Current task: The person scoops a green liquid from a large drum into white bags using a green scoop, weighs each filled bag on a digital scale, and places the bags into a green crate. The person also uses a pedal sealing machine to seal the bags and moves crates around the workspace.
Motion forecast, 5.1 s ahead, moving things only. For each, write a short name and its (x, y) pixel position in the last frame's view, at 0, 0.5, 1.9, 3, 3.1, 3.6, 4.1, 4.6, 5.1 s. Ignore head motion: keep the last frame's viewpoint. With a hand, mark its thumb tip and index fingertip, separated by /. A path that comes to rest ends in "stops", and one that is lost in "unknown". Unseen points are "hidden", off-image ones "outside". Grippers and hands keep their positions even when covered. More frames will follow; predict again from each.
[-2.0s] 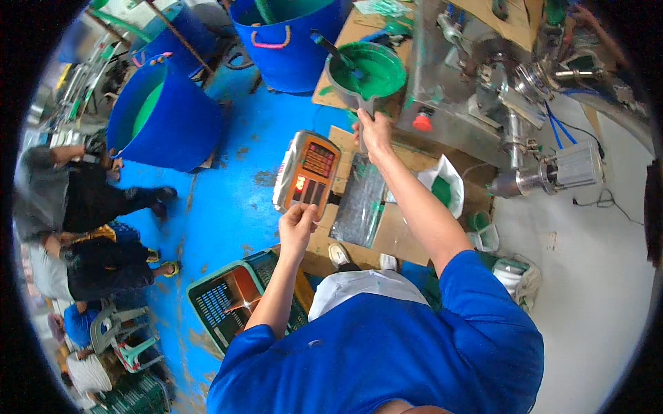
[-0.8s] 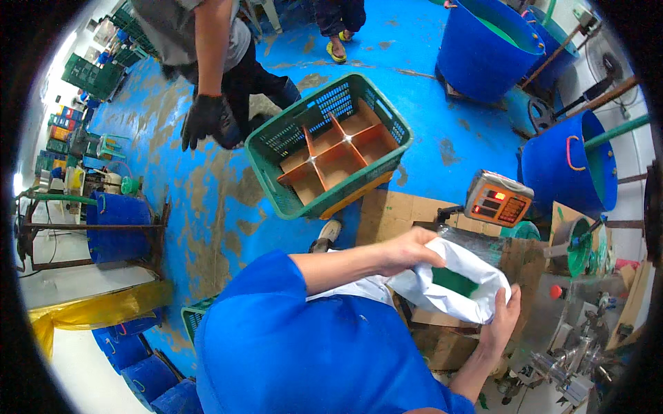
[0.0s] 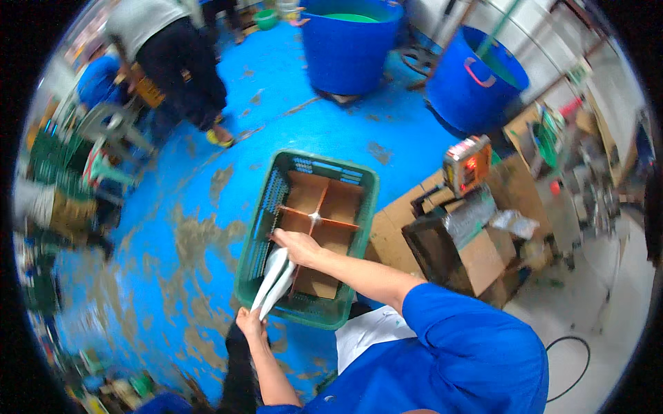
white plastic bag: (275, 282) (280, 267) stops
white plastic bag: hidden (500, 370) (517, 283) (534, 265) (528, 269) (532, 244) (514, 247) (518, 243) (522, 241)
left hand: (256, 307)/(251, 310) (345, 275)/(337, 265) (511, 264)/(507, 269) (533, 239)/(525, 242) (527, 246)/(520, 249) (532, 225)/(521, 226) (519, 218)/(513, 213) (509, 246)/(511, 248) (447, 222)/(449, 219)
right hand: (285, 250)/(277, 242) (416, 272)/(414, 272) (511, 267)/(499, 268) (540, 245)/(527, 248) (534, 251)/(521, 252) (539, 239)/(527, 245) (526, 253)/(519, 258) (536, 248)/(530, 249) (539, 257)/(529, 249)

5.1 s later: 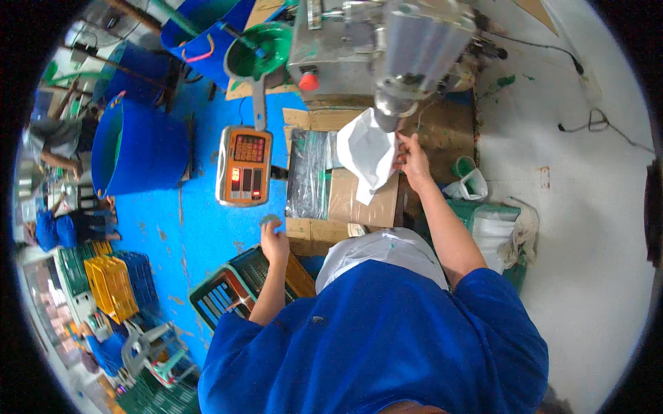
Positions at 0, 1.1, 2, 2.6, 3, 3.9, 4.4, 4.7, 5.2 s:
gray handled scoop pot coated green: (258, 54) (258, 54) (258, 54) (258, 54) (254, 56) (266, 196) (332, 228) (349, 215) (364, 205)
ladle with black and blue handle: (245, 41) (245, 41) (245, 41) (245, 41) (245, 41) (263, 229) (304, 249) (312, 237) (315, 220)
left hand: (280, 231)/(279, 226) (246, 301)/(246, 312) (260, 287)/(250, 296) (347, 291)/(348, 282) (269, 260)/(267, 256) (246, 249)/(248, 244) (266, 273)/(272, 274) (275, 261)/(284, 263) (273, 245)/(282, 246)
right hand: (414, 135)/(396, 136) (430, 218)/(432, 224) (387, 252)/(387, 249) (377, 244)/(382, 244) (249, 88)/(255, 97) (327, 235)/(336, 228) (385, 265)/(390, 261) (395, 259)/(402, 256) (407, 257)/(413, 254)

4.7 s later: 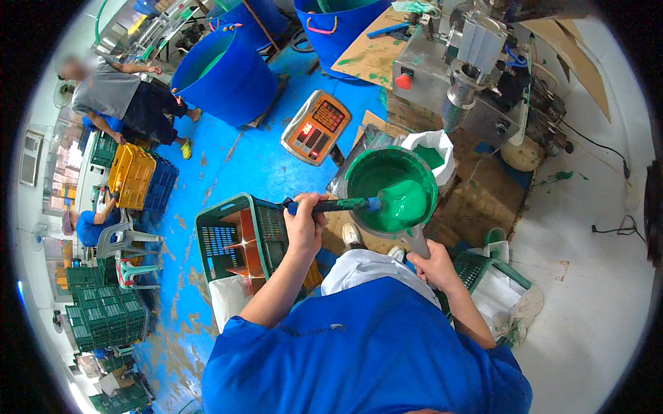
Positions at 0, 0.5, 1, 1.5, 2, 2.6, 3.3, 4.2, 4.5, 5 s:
gray handled scoop pot coated green: (391, 191) (407, 191) (457, 236) (460, 203) (343, 64) (369, 49) stops
ladle with black and blue handle: (347, 205) (359, 192) (407, 171) (373, 158) (318, 78) (359, 35) stops
white plastic bag: (431, 155) (431, 155) (431, 155) (431, 155) (431, 155) (431, 171) (391, 188) (239, 272) (227, 267) (225, 256)
left hand: (311, 194)/(317, 200) (319, 179)/(325, 185) (406, 178)/(410, 172) (342, 153)/(347, 157) (289, 142)/(286, 135) (398, 186)/(401, 184) (350, 198)/(353, 195) (246, 286)/(242, 286) (214, 296)/(211, 296) (253, 186)/(253, 183)
right hand: (408, 256)/(415, 258) (419, 260)/(425, 261) (449, 294)/(452, 298) (457, 271)/(463, 273) (354, 117)/(359, 121) (461, 149)/(459, 151) (414, 159)/(419, 158) (227, 264)/(224, 261) (214, 233)/(212, 229) (489, 290)/(487, 294)

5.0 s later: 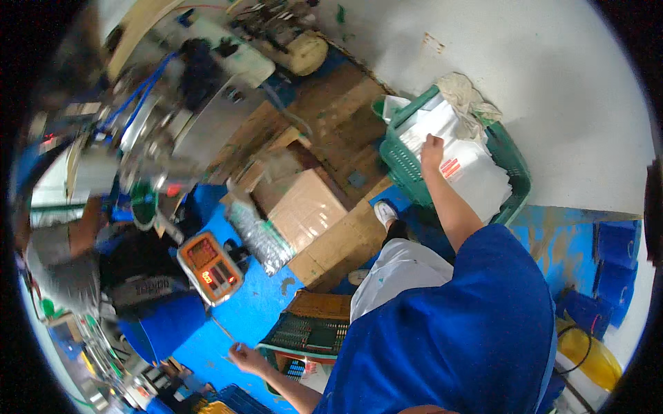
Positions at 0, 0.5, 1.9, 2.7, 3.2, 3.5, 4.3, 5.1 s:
gray handled scoop pot coated green: (144, 205) (144, 205) (144, 205) (144, 205) (144, 205) (144, 205) (173, 278) (228, 260)
ladle with black and blue handle: (135, 203) (135, 203) (135, 203) (135, 203) (135, 203) (135, 203) (190, 275) (256, 289)
white plastic bag: (456, 160) (440, 145) (256, 190) (256, 190) (252, 183) stops
left hand: (243, 346)/(241, 345) (330, 245)/(325, 240) (285, 190)/(278, 172) (336, 270)/(334, 265) (307, 294)/(311, 297) (307, 291)/(308, 292) (158, 300)/(160, 296) (232, 321)/(239, 320)
right hand: (426, 138)/(430, 141) (465, 160)/(454, 157) (273, 150)/(282, 149) (278, 143)/(276, 156) (330, 207)/(339, 212) (211, 240)/(216, 230) (230, 269)/(234, 261) (300, 254)/(304, 245)

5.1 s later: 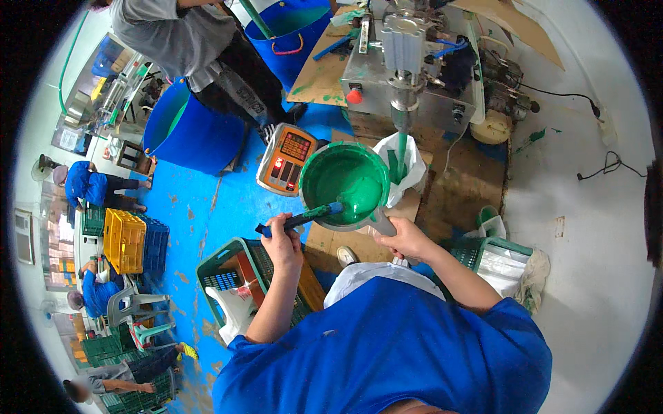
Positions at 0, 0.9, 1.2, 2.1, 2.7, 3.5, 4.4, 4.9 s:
gray handled scoop pot coated green: (344, 186) (359, 214) (352, 216) (353, 191) (387, 177) (457, 229) (314, 133) (315, 70)
ladle with black and blue handle: (311, 215) (319, 237) (316, 238) (318, 217) (335, 198) (385, 179) (305, 163) (305, 57)
left hand: (279, 214)/(284, 220) (289, 238)/(291, 244) (284, 240)/(286, 245) (289, 216)/(293, 220) (308, 190)/(314, 194) (383, 187)/(384, 184) (296, 193)/(288, 181) (299, 195)/(302, 201)
right hand: (377, 239)/(381, 236) (387, 263)/(392, 262) (383, 264)/(388, 262) (384, 248)/(391, 245) (401, 239)/(407, 240) (454, 285)/(459, 287) (364, 196)/(371, 196) (332, 110)/(332, 113)

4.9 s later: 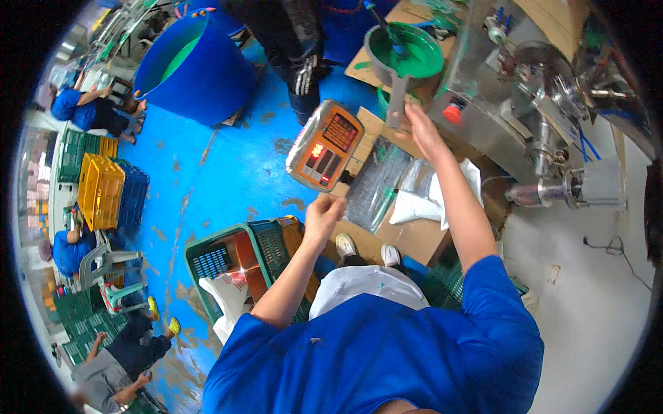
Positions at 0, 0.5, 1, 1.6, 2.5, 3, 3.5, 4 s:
white plastic bag: (440, 197) (450, 192) (404, 239) (197, 288) (212, 263) stops
white plastic bag: hidden hidden hidden hidden (496, 322) (493, 308) (516, 290) (477, 204)
left hand: (341, 200)/(342, 206) (446, 209)/(444, 206) (373, 228)/(371, 225) (238, 294)/(231, 287) (182, 258)/(177, 258) (411, 267)/(412, 263) (450, 252)/(449, 256) (430, 161)/(421, 168)
right hand: (407, 108)/(401, 109) (464, 165)/(459, 169) (443, 208)/(453, 207) (196, 269)/(199, 257) (396, 255)/(399, 255) (485, 306)/(476, 303) (464, 257)/(456, 253) (476, 180)/(469, 189)

